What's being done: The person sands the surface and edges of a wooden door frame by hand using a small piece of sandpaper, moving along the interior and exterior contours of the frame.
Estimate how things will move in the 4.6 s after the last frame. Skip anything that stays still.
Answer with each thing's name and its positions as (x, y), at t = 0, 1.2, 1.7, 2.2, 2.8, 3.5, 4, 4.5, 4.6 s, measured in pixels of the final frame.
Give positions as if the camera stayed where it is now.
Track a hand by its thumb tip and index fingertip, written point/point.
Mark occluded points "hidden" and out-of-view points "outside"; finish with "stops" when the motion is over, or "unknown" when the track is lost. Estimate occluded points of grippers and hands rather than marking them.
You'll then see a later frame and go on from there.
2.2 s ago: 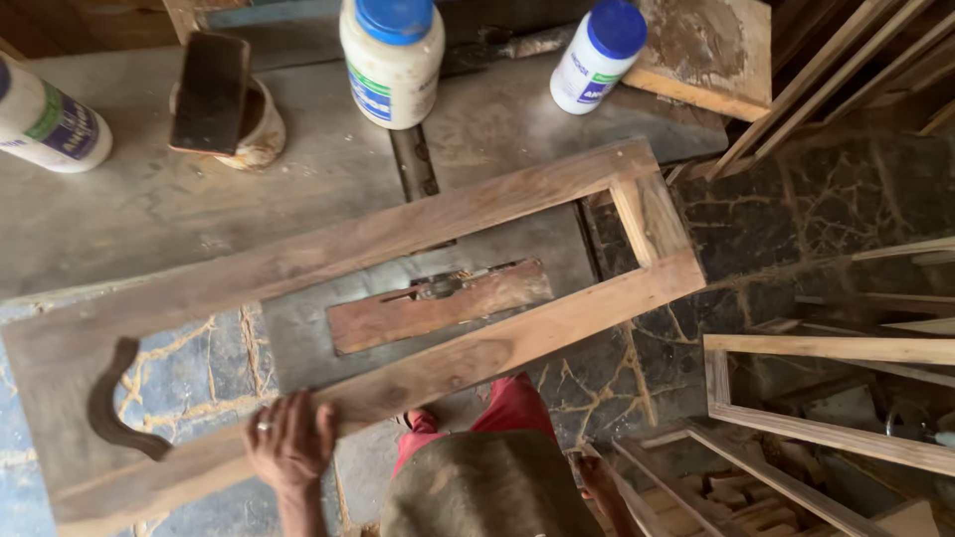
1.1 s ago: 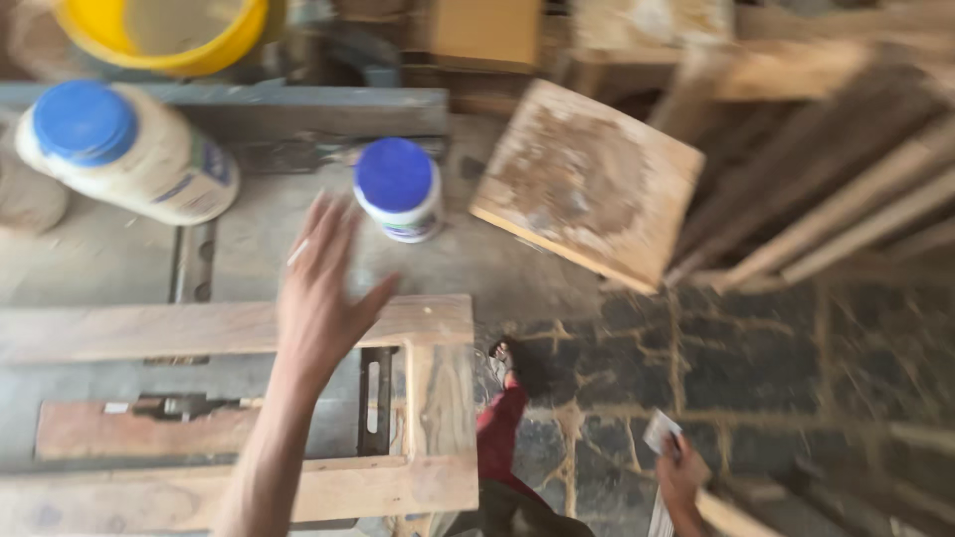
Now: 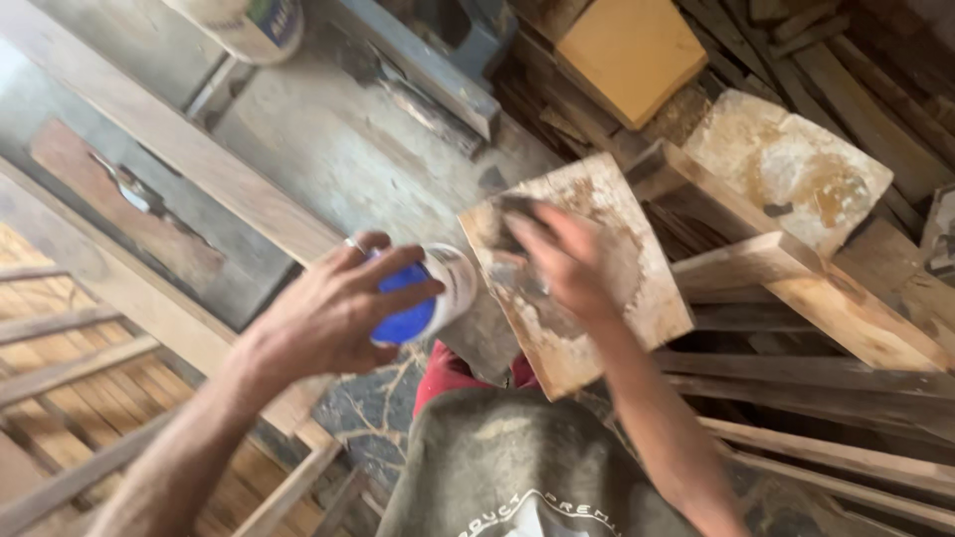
small white glue jar: (434, 291) (422, 223) (476, 225) (660, 280) (715, 290) (645, 261) (539, 261) (530, 254) (530, 254)
dark blue jar lid: (400, 303) (367, 187) stops
small metal putty scraper: (504, 221) (621, 277) (713, 333) (729, 277) (728, 269) (714, 271) (695, 331) (817, 345) (826, 338)
left hand: (391, 337)/(447, 283) (367, 237)/(324, 187) (487, 263)/(447, 185) (618, 311)/(685, 234) (643, 306)/(712, 221) (616, 267)/(547, 196) (554, 239)/(462, 221) (515, 248)/(452, 185) (468, 244)/(421, 163)
right hand: (515, 221)/(506, 212) (634, 283)/(620, 269) (705, 342)/(703, 325) (732, 290)/(740, 266) (728, 283)/(736, 261) (718, 285)/(711, 274) (738, 367)/(725, 355) (837, 361)/(837, 344) (840, 359)/(838, 342)

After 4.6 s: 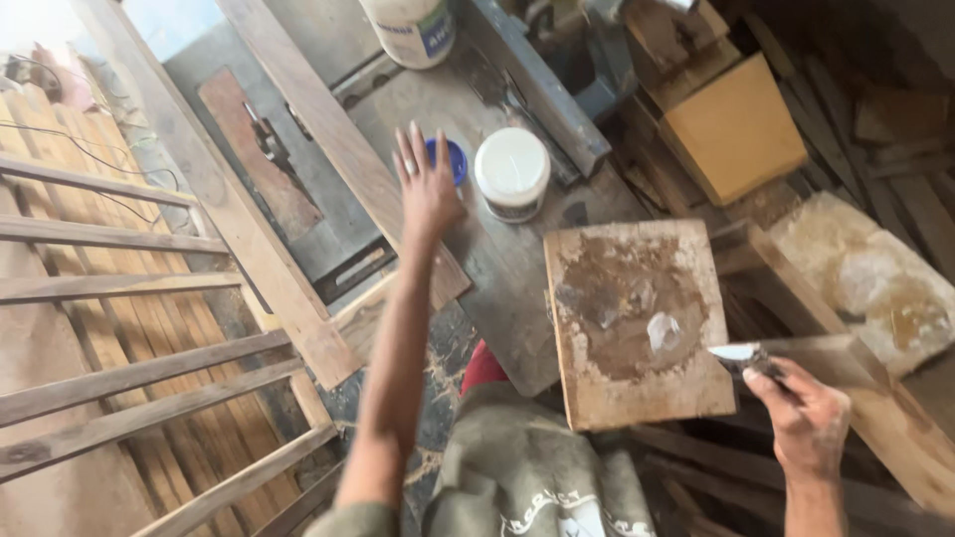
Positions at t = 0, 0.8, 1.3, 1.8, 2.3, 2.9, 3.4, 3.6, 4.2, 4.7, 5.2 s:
dark blue jar lid: (442, 163) (479, 160) (584, 169) stops
small metal putty scraper: (743, 358) (706, 327) (671, 332) (667, 347) (669, 354) (651, 350) (699, 344) (680, 379) (695, 346) (703, 346) (696, 365)
wooden mixing board with brown putty: (639, 322) (639, 322) (653, 319) (646, 318) (649, 321) (668, 309) (682, 318) (684, 313) (685, 310) (692, 304) (689, 299)
left hand: (462, 216)/(441, 130) (500, 181)/(453, 132) (583, 381)/(561, 384) (588, 381)/(581, 389) (561, 379)/(548, 396) (630, 406)/(639, 419) (610, 401)/(641, 414) (604, 388)/(649, 412) (606, 378)/(639, 405) stops
right hand: (751, 377)/(752, 363) (715, 340)/(706, 334) (685, 338)/(666, 327) (698, 371)/(670, 341) (690, 368)/(676, 350) (668, 364)/(652, 350) (706, 374)/(701, 347) (681, 416)/(678, 383) (709, 359)/(704, 348) (698, 368)/(703, 357) (725, 376)/(711, 359)

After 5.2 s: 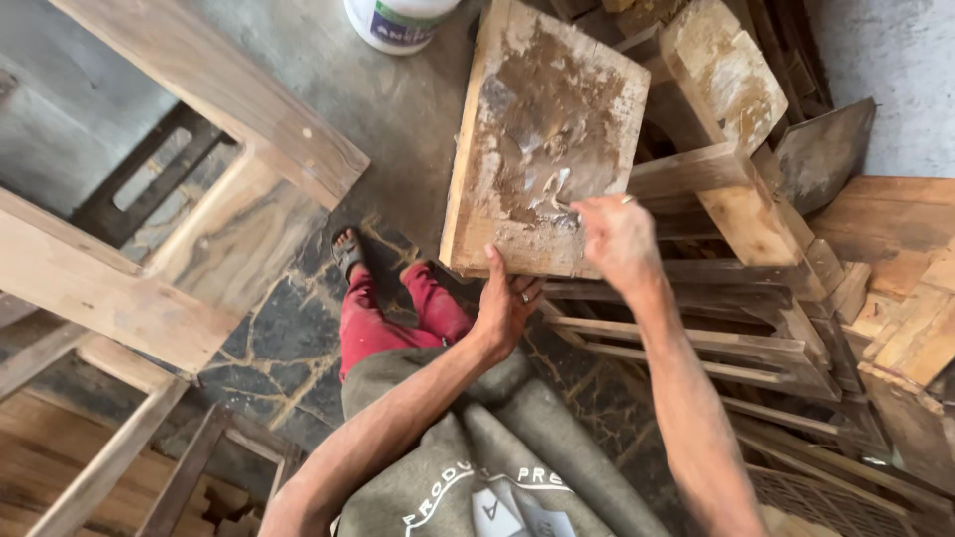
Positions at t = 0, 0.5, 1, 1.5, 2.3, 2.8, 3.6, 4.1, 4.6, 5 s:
small metal putty scraper: (566, 206) (578, 196) (586, 199) (557, 207) (581, 199) (574, 176) (568, 219) (578, 209) (574, 184) (550, 198)
wooden mixing board with brown putty: (546, 142) (549, 154) (538, 159) (545, 154) (546, 144) (539, 149) (535, 139) (536, 141) (526, 140) (515, 140)
left hand: (488, 254)/(519, 257) (488, 261)/(522, 263) (482, 260)/(512, 262) (484, 262)/(515, 264) (484, 255)/(511, 260) (484, 255)/(515, 259) (474, 242)/(510, 247) (474, 242)/(507, 246) (466, 241)/(500, 243) (459, 242)/(500, 250)
right hand: (593, 207)/(578, 195) (591, 206)/(576, 213) (602, 205)/(591, 191) (578, 213)/(561, 199) (600, 220)/(586, 202) (596, 189)/(582, 173) (583, 225)/(576, 216) (597, 207)/(584, 208) (585, 190)/(573, 181) (562, 209)/(552, 195)

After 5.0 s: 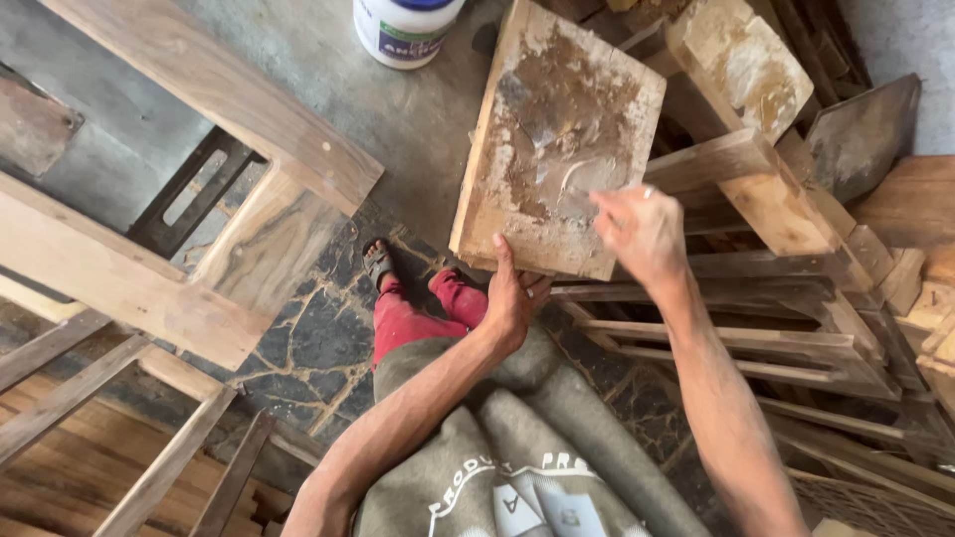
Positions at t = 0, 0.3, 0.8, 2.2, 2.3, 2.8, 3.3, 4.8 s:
small metal putty scraper: (591, 200) (575, 198) (533, 247) (253, 282) (260, 267) (182, 179) (179, 132) (149, 177)
wooden mixing board with brown putty: (558, 143) (562, 131) (497, 104) stops
left hand: (496, 241)/(537, 253) (496, 241)/(526, 245) (449, 309)/(479, 342) (12, 423)/(29, 411) outside outside outside outside
right hand: (602, 211)/(593, 197) (582, 205)/(577, 197) (554, 248)/(540, 239) (273, 294)/(263, 281) (274, 275)/(266, 267) (197, 218)/(191, 207) (192, 155)/(191, 136) (171, 188)/(167, 173)

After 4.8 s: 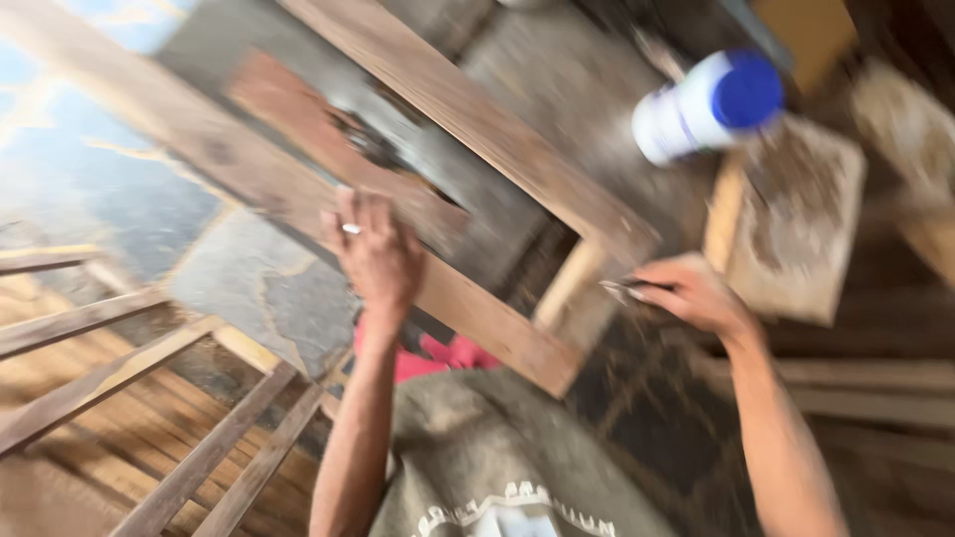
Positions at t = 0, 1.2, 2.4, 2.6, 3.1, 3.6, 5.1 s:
small metal putty scraper: (624, 288) (426, 254) (140, 165) (172, 134) (277, 201) (206, 108) (99, 36)
left hand: (401, 228)/(382, 196) (98, 197)/(30, 159) (81, 198)/(3, 181) (91, 196)/(20, 179) (43, 188)/(40, 173) outside outside
right hand: (648, 297)/(637, 286) (438, 262)/(426, 256) (152, 177)/(145, 155) (188, 154)/(166, 136) (305, 217)/(280, 201) (222, 130)/(216, 105) (104, 55)/(116, 45)

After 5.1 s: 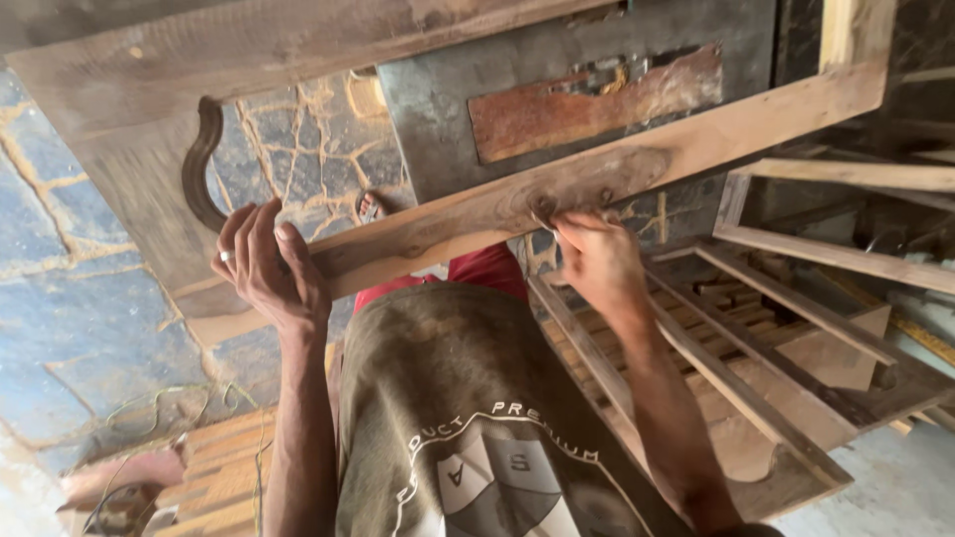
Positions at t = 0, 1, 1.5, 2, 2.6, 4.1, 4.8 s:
small metal putty scraper: (546, 225) (633, 183) (549, 215) (572, 187) (495, 262) (348, 288) (219, 332)
left hand: (288, 224)/(278, 201) (295, 229)/(260, 205) (293, 229)/(258, 207) (292, 226)/(255, 201) (208, 272)/(140, 256) (131, 355)/(172, 303) (245, 358)/(292, 304)
right hand: (572, 230)/(568, 217) (624, 219)/(624, 213) (560, 233)/(553, 215) (580, 215)/(575, 190) (504, 273)/(494, 252) (357, 295)/(357, 285) (252, 352)/(219, 339)

